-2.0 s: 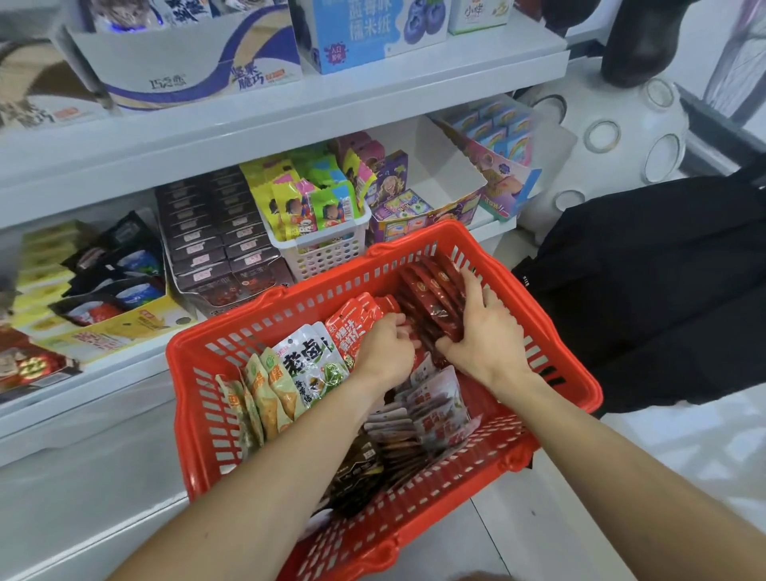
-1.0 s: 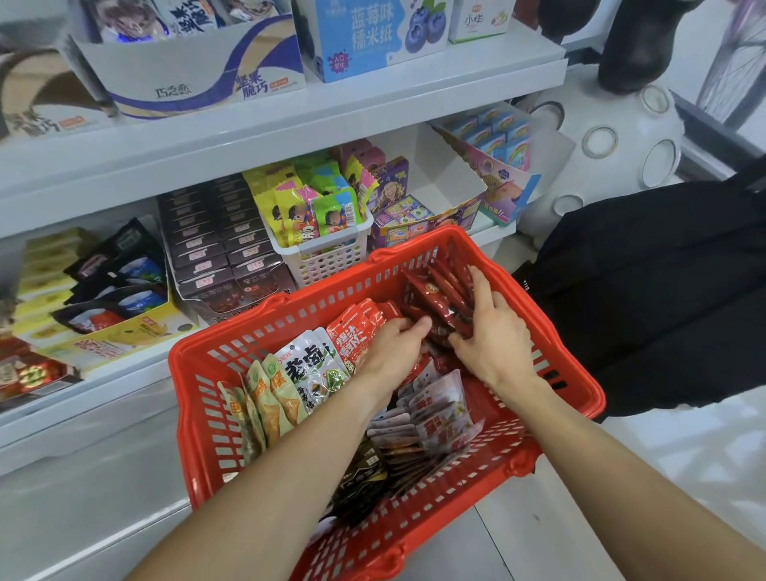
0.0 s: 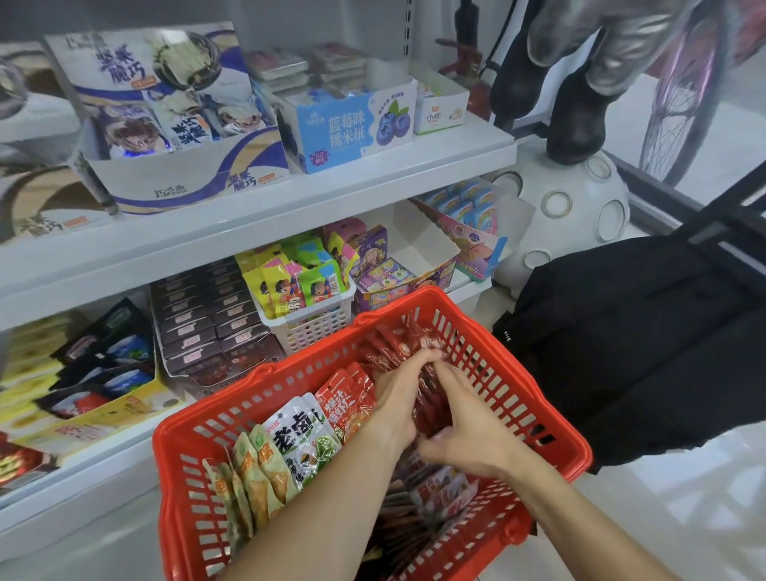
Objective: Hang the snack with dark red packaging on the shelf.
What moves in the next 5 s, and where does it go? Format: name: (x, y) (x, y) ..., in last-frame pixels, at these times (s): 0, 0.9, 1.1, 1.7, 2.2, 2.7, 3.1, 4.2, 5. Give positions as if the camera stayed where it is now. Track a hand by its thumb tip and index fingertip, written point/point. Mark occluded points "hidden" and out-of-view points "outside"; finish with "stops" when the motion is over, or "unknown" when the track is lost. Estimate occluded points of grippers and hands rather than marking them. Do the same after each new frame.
bunch of dark red snack packets: (413, 371) (391, 357) (342, 244) hidden hidden hidden hidden hidden hidden
left hand: (452, 355)/(440, 358) (396, 359)/(402, 360) (355, 249)/(360, 260) unknown
right hand: (417, 447)/(424, 352) (419, 347)/(445, 320) (413, 185)/(446, 191) unknown

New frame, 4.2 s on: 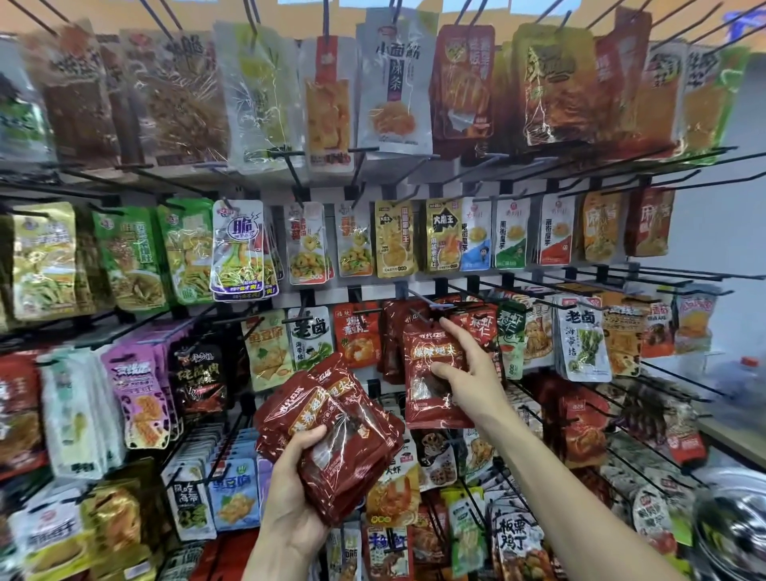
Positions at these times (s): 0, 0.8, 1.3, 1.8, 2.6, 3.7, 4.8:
bunch of dark red snack packets: (335, 437) (345, 422) (365, 429) (368, 448) (357, 439) stops
dark red snack packet: (433, 377) (406, 345) (407, 332) (407, 332) hidden hidden hidden
dark red snack packet: hidden hidden hidden (414, 407) (431, 367) (430, 358) (430, 359)
left hand: (335, 429)/(347, 421) (349, 414)/(362, 410) (367, 423)/(390, 420) (391, 421)/(412, 424) (370, 428)/(380, 429) (362, 424)/(374, 423) (366, 425)/(377, 423)
right hand: (429, 364)/(434, 315) (406, 346)/(418, 307) (374, 382)/(394, 379) (421, 409)/(428, 397) (436, 360)/(440, 317) (431, 348)/(431, 303) (423, 332)/(434, 316)

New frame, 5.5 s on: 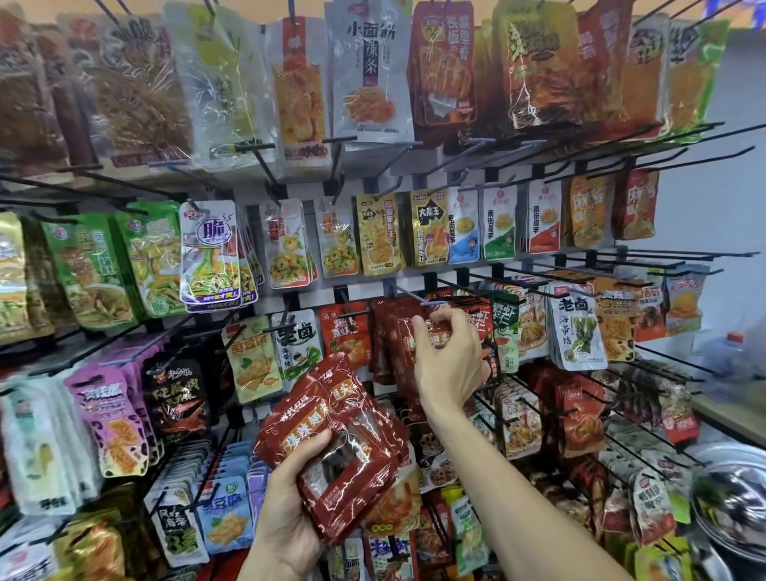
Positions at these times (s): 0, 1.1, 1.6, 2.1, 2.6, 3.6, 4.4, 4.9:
bunch of dark red snack packets: (335, 443) (336, 428) (331, 426) (336, 421) (355, 414) (345, 412) (348, 425) (336, 423)
dark red snack packet: (419, 353) (398, 341) (390, 333) (390, 333) (390, 333) hidden hidden hidden
dark red snack packet: hidden hidden hidden (374, 386) (415, 390) (407, 358) (387, 329) (387, 329)
dark red snack packet: hidden hidden hidden hidden hidden hidden (381, 421) (414, 385)
left hand: (342, 434)/(360, 423) (342, 419)/(355, 413) (352, 412)/(369, 408) (371, 407)/(385, 408) (381, 406)/(384, 408) (358, 406)/(362, 402) (371, 415)/(385, 414) (362, 426)/(371, 427)
right hand: (420, 315)/(431, 318) (409, 333)/(413, 307) (318, 449)/(351, 384) (372, 398)/(393, 377) (406, 403)/(436, 356) (407, 353)/(426, 306) (378, 412)/(399, 388) (427, 356)/(431, 325)

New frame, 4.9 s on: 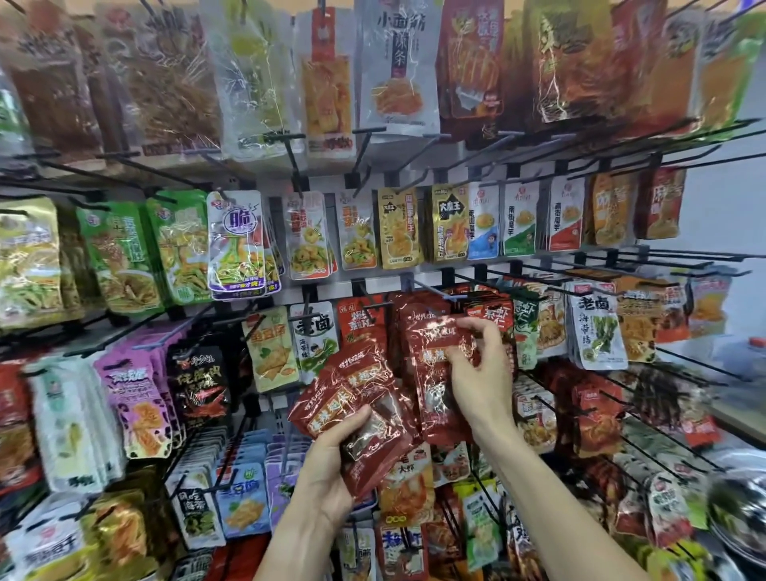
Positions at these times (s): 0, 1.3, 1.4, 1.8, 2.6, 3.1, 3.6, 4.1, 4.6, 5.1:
bunch of dark red snack packets: (357, 413) (349, 415) (348, 414) (376, 410) (406, 408) (400, 408) (373, 411) (355, 416) (373, 413) (378, 415)
dark red snack packet: (438, 377) (423, 342) (420, 341) (429, 325) (429, 325) (429, 325) hidden hidden hidden hidden
dark red snack packet: hidden hidden hidden hidden (436, 396) (448, 378) (442, 365) (427, 354) (425, 329) hidden
dark red snack packet: hidden hidden hidden hidden hidden hidden hidden hidden (382, 405) (432, 378)
left hand: (383, 417)/(390, 418) (368, 417)/(374, 415) (367, 417)/(375, 415) (394, 420)/(405, 413) (433, 424)/(420, 411) (429, 417)/(412, 397) (390, 419)/(380, 408) (366, 422)/(360, 411) (402, 422)/(387, 398) (391, 412)/(385, 400)
right hand: (448, 350)/(453, 319) (433, 329)/(439, 313) (429, 332)/(439, 314) (373, 422)/(405, 359) (455, 388)/(459, 385) (428, 358)/(455, 343) (427, 338)/(454, 307) (420, 335)/(449, 307) (376, 379)/(412, 358) (438, 355)/(465, 325)

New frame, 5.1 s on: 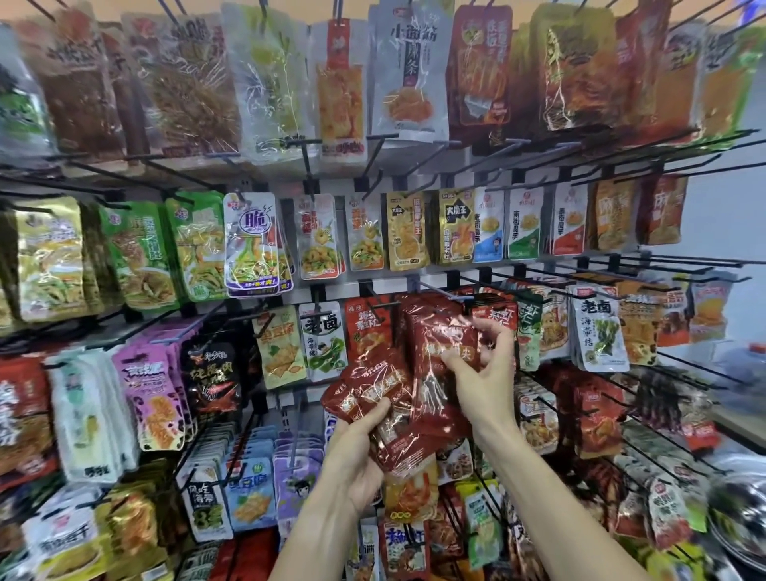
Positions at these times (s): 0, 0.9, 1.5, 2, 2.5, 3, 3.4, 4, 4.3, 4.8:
bunch of dark red snack packets: (385, 411) (363, 412) (387, 412) (381, 401) (368, 403) (372, 402) (389, 389) (382, 398) (384, 392) (433, 391)
dark red snack packet: (444, 371) (441, 357) (439, 340) (439, 340) hidden hidden hidden hidden hidden hidden
dark red snack packet: hidden hidden hidden (434, 408) (445, 365) (433, 348) (434, 318) hidden hidden hidden
dark red snack packet: hidden hidden hidden hidden hidden hidden (430, 389) (445, 362) (435, 351) (440, 318)
left hand: (399, 408)/(392, 397) (373, 413)/(365, 398) (397, 416)/(384, 397) (409, 398)/(399, 392) (381, 404)/(368, 394) (385, 402)/(374, 392) (425, 386)/(420, 379) (396, 385)/(396, 379) (389, 368)/(399, 366) (434, 365)/(441, 367)
right hand: (445, 354)/(472, 324) (449, 342)/(451, 311) (452, 355)/(469, 330) (432, 371)/(460, 350) (451, 333)/(467, 305) (433, 335)/(451, 308) (423, 355)/(455, 335) (452, 332)/(463, 307) (438, 331)/(449, 307) (447, 353)/(461, 342)

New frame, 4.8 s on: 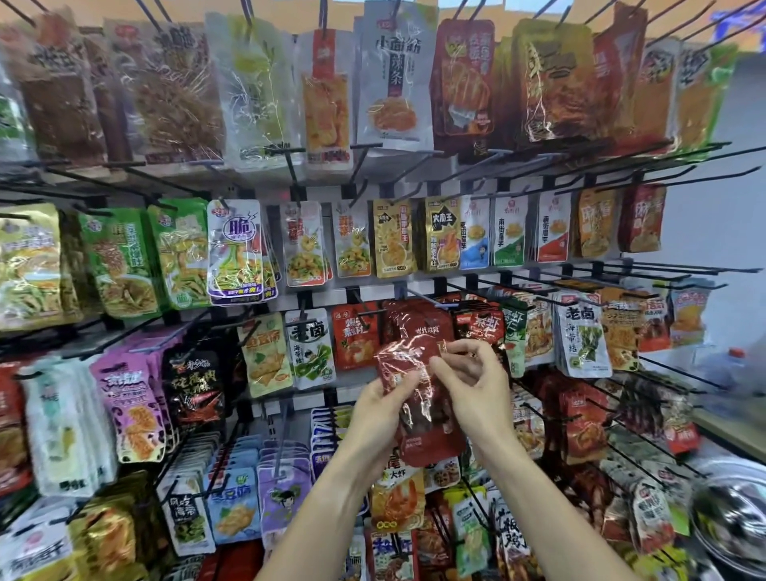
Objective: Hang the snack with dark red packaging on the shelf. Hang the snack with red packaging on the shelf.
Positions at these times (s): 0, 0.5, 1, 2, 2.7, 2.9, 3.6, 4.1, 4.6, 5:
bunch of dark red snack packets: (419, 399) (435, 372) (436, 365) (427, 352) (429, 357) (429, 357) hidden hidden hidden hidden
left hand: (419, 372)/(426, 375) (430, 361)/(418, 322) (433, 358)/(419, 315) (428, 372)/(408, 321) (485, 485)/(478, 437) outside outside outside outside outside
right hand: (431, 360)/(446, 349) (446, 340)/(451, 317) (449, 335)/(451, 308) (447, 382)/(442, 332) (519, 483)/(517, 446) outside outside outside outside outside

